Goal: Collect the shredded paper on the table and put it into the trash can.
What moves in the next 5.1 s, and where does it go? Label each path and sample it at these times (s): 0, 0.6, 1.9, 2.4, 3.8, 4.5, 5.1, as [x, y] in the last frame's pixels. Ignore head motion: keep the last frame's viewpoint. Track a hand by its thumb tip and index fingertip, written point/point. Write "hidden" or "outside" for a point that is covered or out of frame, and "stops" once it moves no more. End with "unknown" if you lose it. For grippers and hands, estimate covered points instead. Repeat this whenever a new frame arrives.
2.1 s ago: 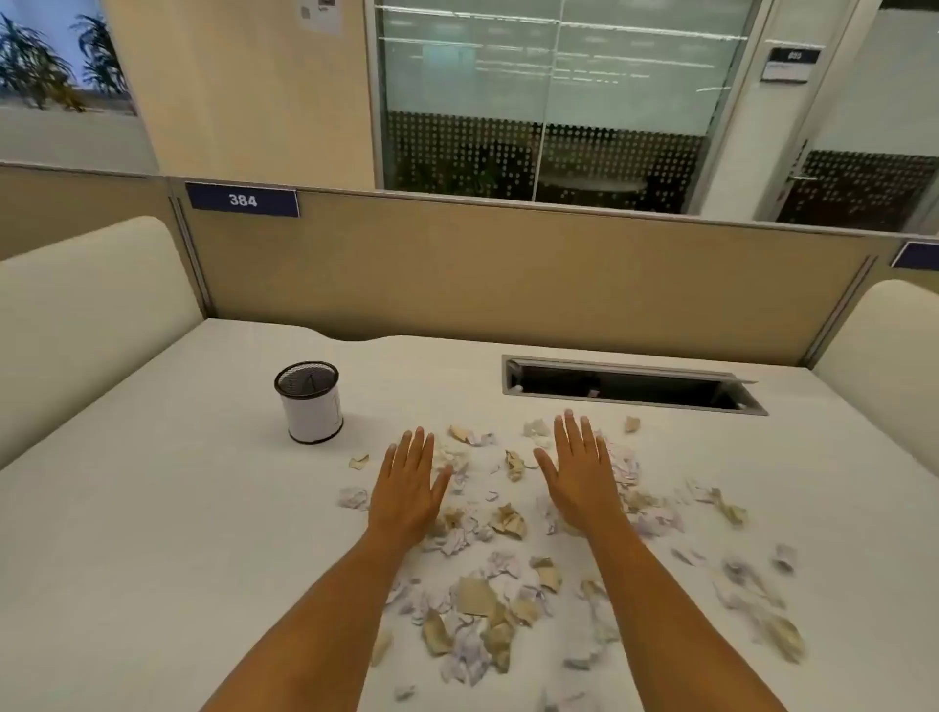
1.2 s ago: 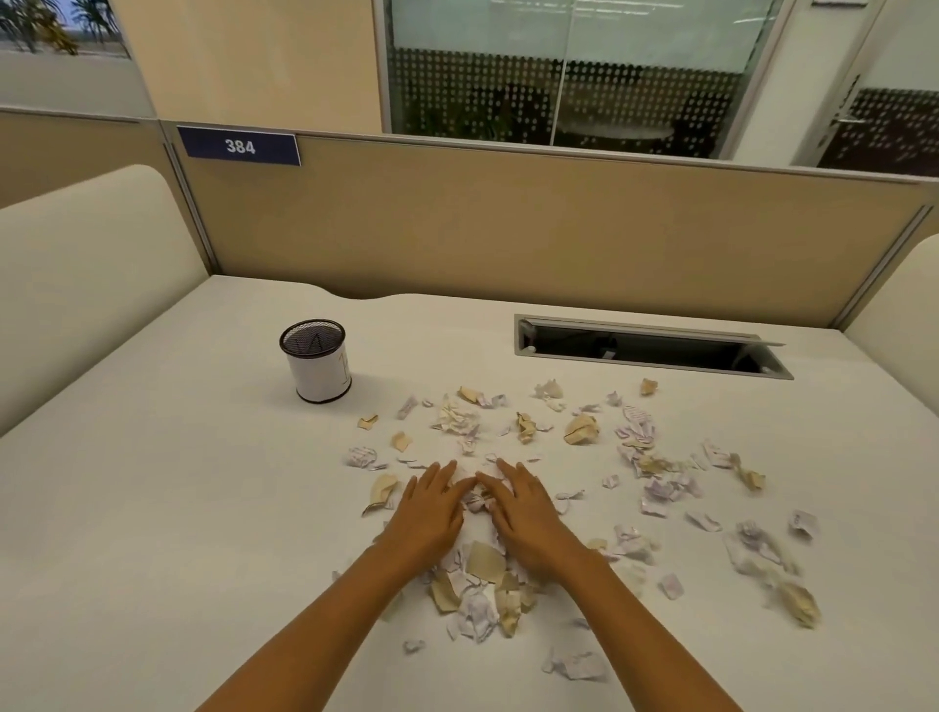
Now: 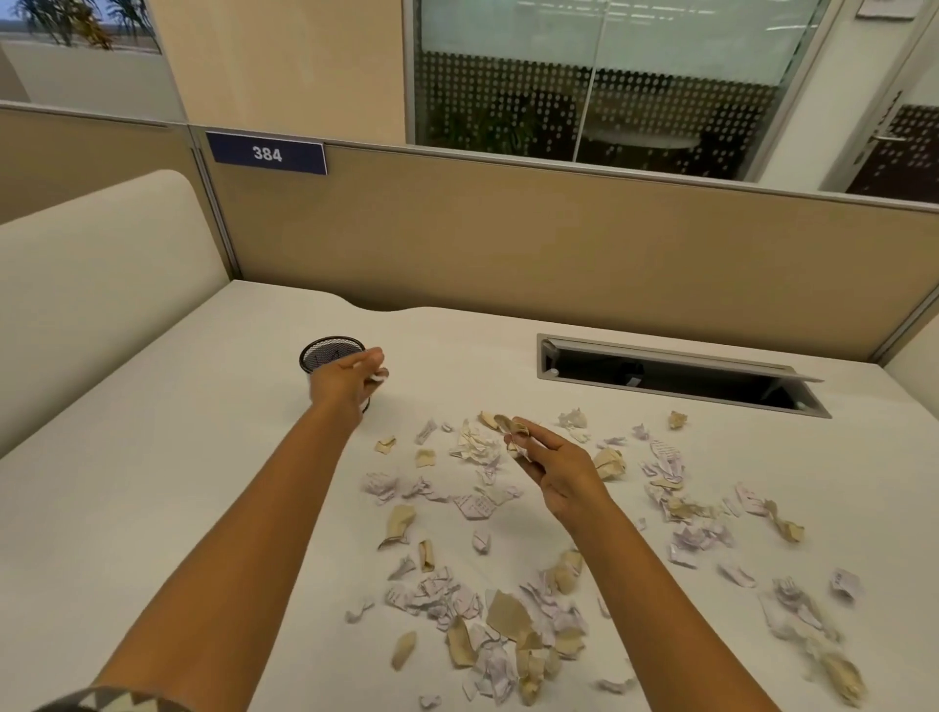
handful of paper scraps: [511, 436] [421, 352] hidden hidden hidden hidden hidden
handful of paper scraps: hidden hidden hidden hidden [441, 486] [346, 349] [350, 362]
handful of paper scraps: hidden hidden hidden hidden [473, 467] [470, 403] [404, 350]
left hand: [384, 358]/[380, 355] [349, 349]/[338, 349] [332, 320]/[342, 319] [413, 461]/[373, 437] [433, 480]/[441, 479] [336, 349]/[338, 344] [353, 359]/[342, 352]
right hand: [518, 441]/[512, 424] [428, 353]/[420, 343] [410, 331]/[402, 329] [478, 428]/[500, 406] [476, 480]/[470, 477] [471, 424]/[461, 404] [404, 364]/[394, 353]

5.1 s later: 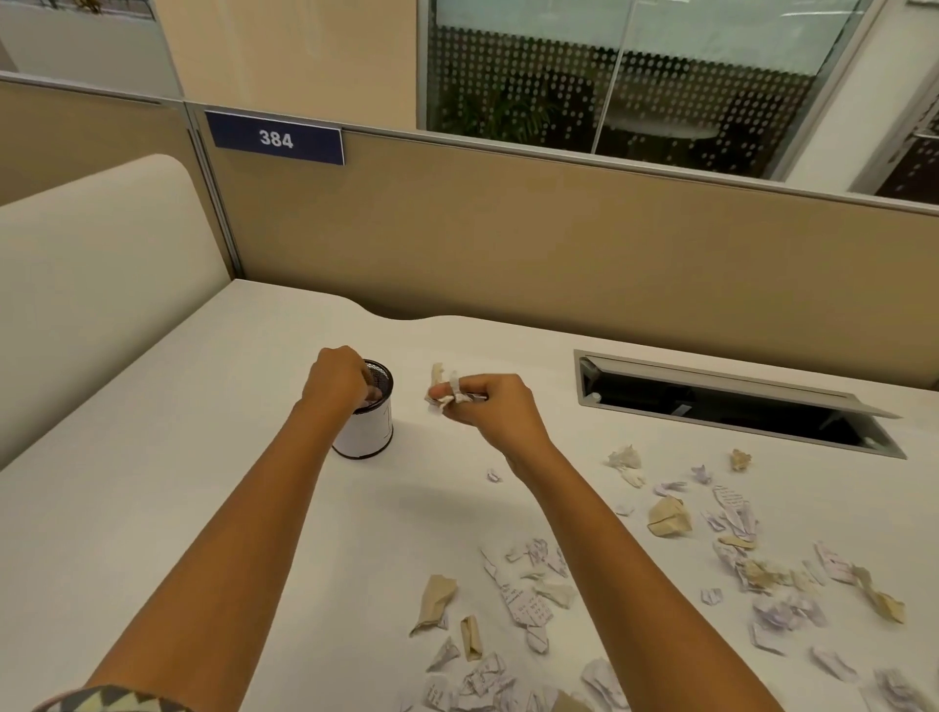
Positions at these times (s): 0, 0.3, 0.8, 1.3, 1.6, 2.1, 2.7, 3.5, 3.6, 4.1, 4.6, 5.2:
handful of paper scraps: [445, 388] [368, 374] [347, 395] hidden hidden hidden hidden hidden hidden hidden hidden hidden
handful of paper scraps: hidden hidden hidden hidden hidden hidden hidden [448, 610] [427, 578] [364, 394] [369, 395] hidden
handful of paper scraps: hidden hidden hidden hidden hidden hidden hidden [553, 581] [547, 567] [501, 488] [440, 402] [348, 394]
pile of shredded paper: [631, 602] [631, 602] [631, 602] [631, 602] [631, 602] [625, 679] outside [704, 572] stops
left hand: [377, 387]/[363, 378] [328, 356]/[329, 346] [316, 350]/[325, 341] [342, 371]/[357, 366] [413, 484]/[418, 476] [521, 641]/[498, 563] [487, 681]/[509, 625] [419, 607]/[447, 599] [407, 581]/[431, 567] [343, 394]/[360, 388] [375, 384]/[370, 374] [384, 422]/[340, 344]
right hand: [445, 404]/[432, 390] [382, 378]/[368, 370] [350, 391]/[346, 379] [433, 371]/[414, 366] [519, 448]/[517, 431] [513, 577]/[509, 533] [539, 634]/[514, 597] [546, 579]/[546, 564] [539, 562]/[540, 548] [494, 480]/[493, 465] [433, 392]/[432, 383] [347, 388]/[349, 381]

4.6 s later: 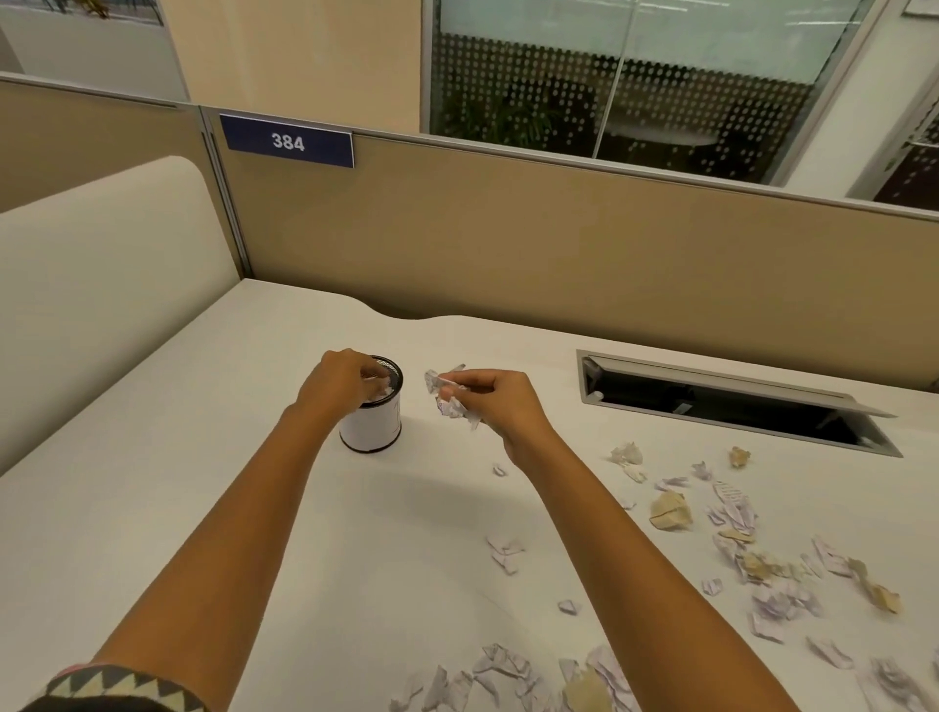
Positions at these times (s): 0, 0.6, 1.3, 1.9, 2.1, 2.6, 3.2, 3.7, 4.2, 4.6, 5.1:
handful of paper scraps: [450, 396] [359, 389] hidden hidden hidden hidden hidden hidden hidden hidden hidden
pile of shredded paper: [704, 580] [704, 580] [704, 580] [704, 580] [704, 580] [709, 687] [741, 652] [713, 625] [689, 611] [663, 614] [606, 582]
left hand: [386, 380]/[380, 370] [394, 416]/[352, 340] [374, 395]/[341, 340] [388, 412]/[348, 342] [387, 411]/[353, 345] [429, 475]/[408, 424] [485, 599]/[462, 560] [523, 619]/[465, 556] [529, 601]/[490, 538] [635, 697]/[571, 578] [570, 585]/[546, 525]
right hand: [444, 386]/[442, 378] [358, 383]/[360, 377] [348, 386]/[365, 388] [399, 372]/[390, 369] [423, 431]/[411, 418] outside outside/[565, 678] [696, 710]/[672, 633] outside [758, 587]/[734, 554] [634, 560]/[633, 519]

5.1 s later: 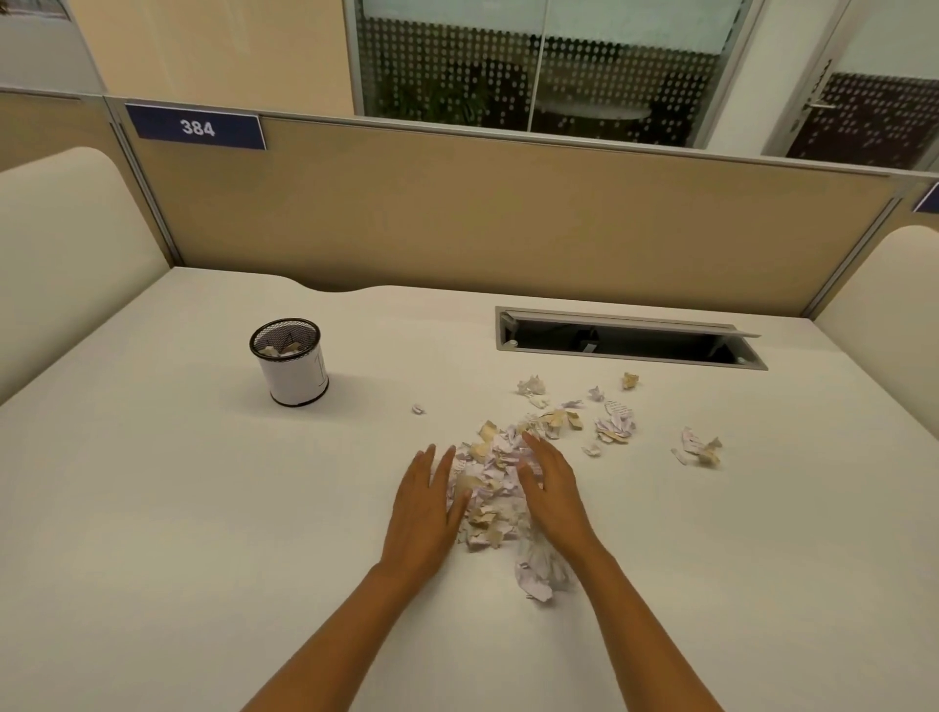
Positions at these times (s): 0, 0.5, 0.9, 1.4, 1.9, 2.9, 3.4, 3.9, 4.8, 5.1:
handful of paper scraps: hidden hidden [464, 494] [434, 475] [338, 377] [298, 342] hidden hidden hidden hidden
handful of paper scraps: hidden hidden [497, 491] [501, 455] [450, 415] [355, 342] [281, 341] [279, 344] hidden hidden
pile of shredded paper: [502, 482] [496, 478] [501, 417] stops
left hand: [467, 484]/[449, 442] [481, 510]/[468, 461] [458, 488]/[468, 488] [434, 469]/[433, 461] [340, 371]/[333, 366] [303, 324]/[291, 305] [312, 363]/[273, 304] [307, 366]/[266, 306] [296, 353]/[263, 304] [296, 353]/[260, 307]
right hand: [521, 459]/[524, 430] [499, 503]/[489, 468] [502, 490]/[494, 484] [490, 458]/[497, 425] [454, 421]/[459, 405] [348, 331]/[350, 321] [280, 321]/[275, 326] [287, 340]/[282, 329] [259, 335]/[273, 345] [251, 335]/[285, 364]

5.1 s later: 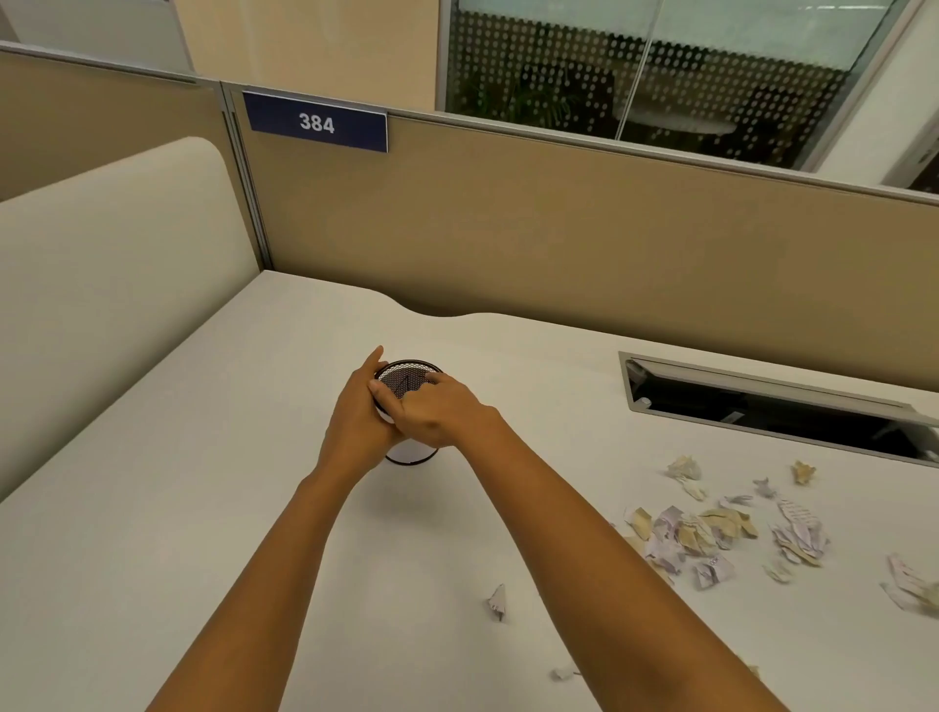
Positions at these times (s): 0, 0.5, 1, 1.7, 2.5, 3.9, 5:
handful of paper scraps: hidden hidden hidden [643, 612] [614, 572] [417, 384] hidden
handful of paper scraps: hidden hidden hidden [653, 576] [677, 541] [466, 368] [409, 391]
pile of shredded paper: [704, 536] [704, 536] [704, 536] [681, 638] [702, 608] stops
left hand: [419, 407]/[381, 345] [435, 431]/[383, 361] [555, 588]/[511, 535] [656, 625]/[668, 619] [626, 569]/[617, 555] [429, 384]/[416, 356] [401, 407]/[383, 351]
right hand: [376, 385]/[399, 414] [505, 387]/[497, 389] [651, 510]/[654, 473] [663, 586]/[639, 551] [679, 535]/[671, 512] [459, 379]/[456, 360] [392, 397]/[392, 386]

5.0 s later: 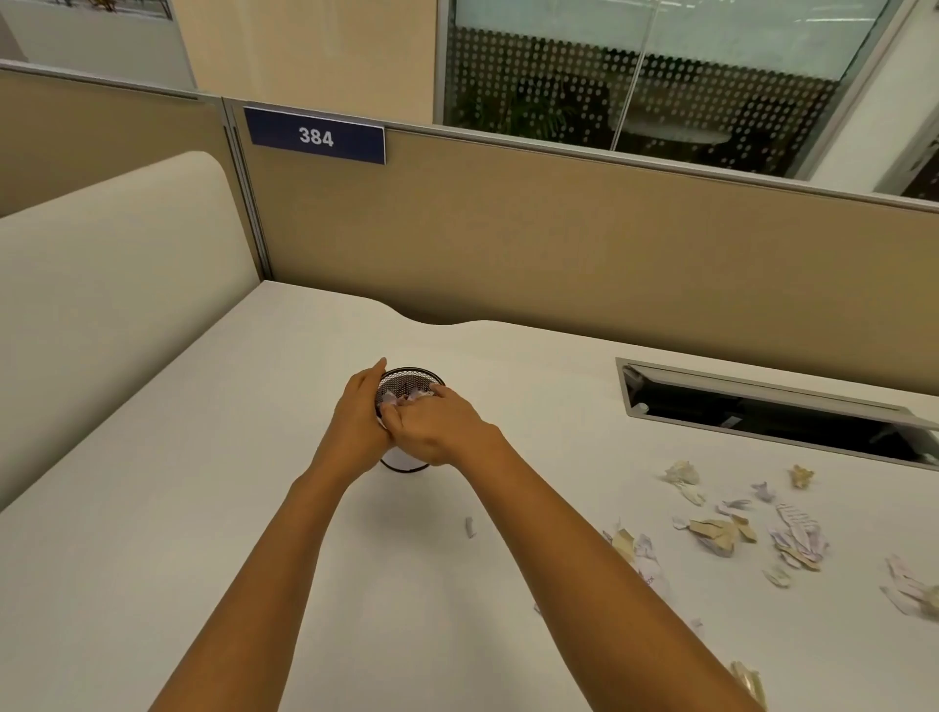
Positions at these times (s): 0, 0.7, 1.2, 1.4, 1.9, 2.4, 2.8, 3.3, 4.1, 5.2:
handful of paper scraps: hidden hidden hidden hidden [631, 644] [613, 637] [546, 552] [428, 394] [422, 401] hidden
handful of paper scraps: hidden hidden hidden hidden [645, 602] [654, 614] [664, 559] [618, 513] [558, 461] [398, 402]
pile of shredded paper: [712, 539] [712, 539] [712, 539] [653, 643] [662, 646] [739, 544] stops
left hand: [399, 413]/[381, 358] [429, 431]/[387, 358] [512, 523]/[492, 484] [570, 568]/[560, 522] [635, 656]/[637, 605] [606, 626]/[610, 620] [530, 553]/[540, 545] [419, 390]/[414, 378] [411, 396]/[409, 386] [433, 425]/[401, 367]
right hand: [390, 404]/[390, 393] [461, 377]/[456, 373] [605, 510]/[594, 478] [620, 563]/[595, 527] [658, 635]/[623, 582] [673, 618]/[647, 609] [661, 567]/[658, 545] [613, 515]/[607, 492] [551, 457]/[545, 445] [406, 398]/[400, 390]

